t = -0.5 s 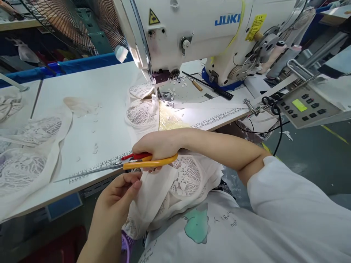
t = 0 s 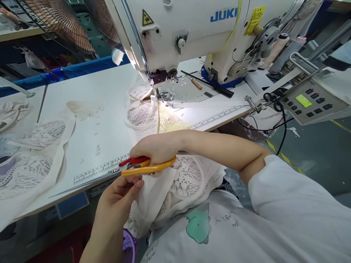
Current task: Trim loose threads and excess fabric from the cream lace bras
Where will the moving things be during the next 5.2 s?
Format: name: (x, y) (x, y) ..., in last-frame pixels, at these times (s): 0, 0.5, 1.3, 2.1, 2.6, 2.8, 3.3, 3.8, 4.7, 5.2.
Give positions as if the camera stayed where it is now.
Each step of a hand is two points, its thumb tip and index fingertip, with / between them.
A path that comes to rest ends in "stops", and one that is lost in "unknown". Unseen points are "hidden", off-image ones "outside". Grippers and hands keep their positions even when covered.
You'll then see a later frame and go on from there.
scissors with red and orange handles: (124, 170) (157, 173) (157, 186) (192, 155) (163, 191) (163, 192) (176, 183) (171, 150) (171, 158) (182, 167)
cream lace bra: (149, 199) (139, 210) (133, 220) (164, 200) (157, 220) (155, 218) (145, 215) (156, 213) (153, 207) (153, 208)
left hand: (144, 180)/(139, 181) (130, 186)/(135, 183) (130, 191)/(132, 196) (141, 198)/(149, 191) (148, 205)/(158, 204) (139, 211)/(153, 201) (107, 208)/(110, 202) (150, 175)/(128, 148) (146, 171)/(144, 189) (148, 173)/(146, 189)
right hand: (152, 170)/(148, 164) (160, 198)/(171, 179) (159, 208)/(173, 195) (183, 165)/(186, 161) (172, 186)/(171, 183) (174, 193)/(171, 189) (176, 199)/(180, 187) (155, 177)/(164, 163) (178, 181)/(182, 166) (196, 190)/(197, 177)

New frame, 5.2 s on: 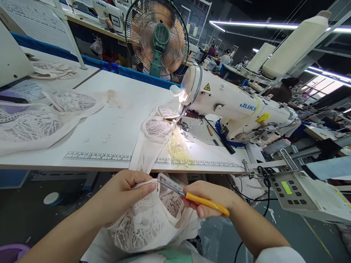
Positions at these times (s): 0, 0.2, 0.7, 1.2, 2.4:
scissors with red and orange handles: (185, 194) (186, 198) (187, 198) (185, 188) (174, 194)
left hand: (157, 184)/(144, 199) (157, 186)/(142, 202) (160, 191)/(140, 204) (160, 190)/(137, 201) (157, 186)/(138, 198)
right hand: (199, 221)/(191, 212) (202, 223)/(193, 214) (203, 222)/(195, 214) (199, 208)/(191, 206) (167, 212)/(184, 201)

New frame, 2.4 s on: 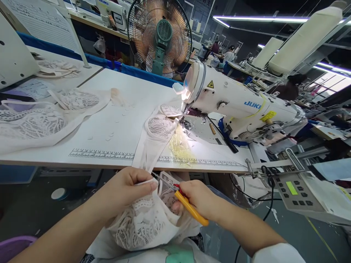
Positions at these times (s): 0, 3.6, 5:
scissors with red and orange handles: (177, 191) hidden outside
cream lace bra: (160, 128) hidden outside

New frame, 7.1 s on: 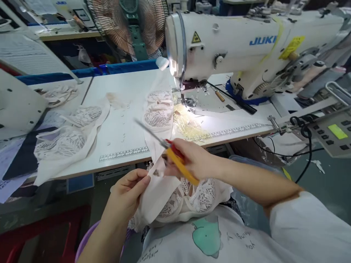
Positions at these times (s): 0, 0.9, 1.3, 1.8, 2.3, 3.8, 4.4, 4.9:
scissors with red and orange handles: (168, 148) (169, 186) (194, 189) (237, 162) (182, 191) (211, 150) (210, 149) (199, 142)
cream lace bra: (156, 194) (149, 205) (172, 227) (179, 201) (176, 214) (194, 206) (188, 201) (184, 201)
left hand: (152, 177)/(150, 178) (149, 181)/(145, 188) (169, 212)/(171, 204) (160, 195)/(163, 192) (173, 193)/(178, 197) (189, 168)/(187, 143) (189, 162)/(189, 178) (187, 162)/(180, 179)
right hand: (165, 176)/(173, 163) (171, 210)/(184, 198) (184, 215)/(186, 194) (225, 169)/(231, 166) (192, 195)/(191, 189) (193, 171)/(200, 159) (189, 167)/(198, 157) (188, 169)/(195, 154)

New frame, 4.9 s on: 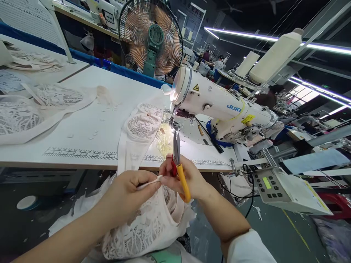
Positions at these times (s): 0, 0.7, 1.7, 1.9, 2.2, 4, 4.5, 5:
scissors with red and orange handles: (178, 165) (170, 187) (161, 213) (153, 220) (145, 218) (203, 198) (225, 224) (202, 200)
cream lace bra: (145, 225) (135, 224) (122, 231) (112, 239) (108, 254) (144, 206) (138, 248) (137, 225)
left hand: (161, 181)/(147, 199) (157, 180)/(144, 193) (129, 186)/(126, 184) (119, 192)/(118, 190) (103, 215)/(106, 214) unknown
right hand: (161, 188)/(170, 175) (170, 217)/(179, 194) (140, 241)/(158, 207) (136, 241)/(154, 219) (139, 245)/(153, 227) (195, 201)/(201, 203) (210, 235)/(214, 233) (191, 212)/(196, 211)

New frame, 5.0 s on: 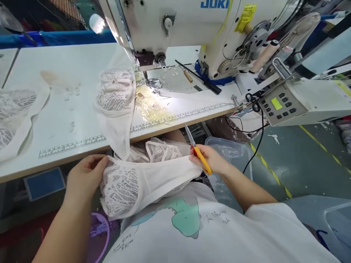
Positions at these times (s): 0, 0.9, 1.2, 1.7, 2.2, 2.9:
scissors with red and orange handles: (195, 148) (199, 150) (202, 155) (199, 150) (207, 154) (208, 159)
cream lace bra: (137, 184) (148, 176) (146, 178) (149, 173) (152, 174) (146, 186)
right hand: (185, 161)/(193, 158) (190, 160)/(192, 158) (190, 162)/(193, 162) (186, 159)/(190, 156) (191, 161)/(196, 160) (191, 168)/(195, 168)

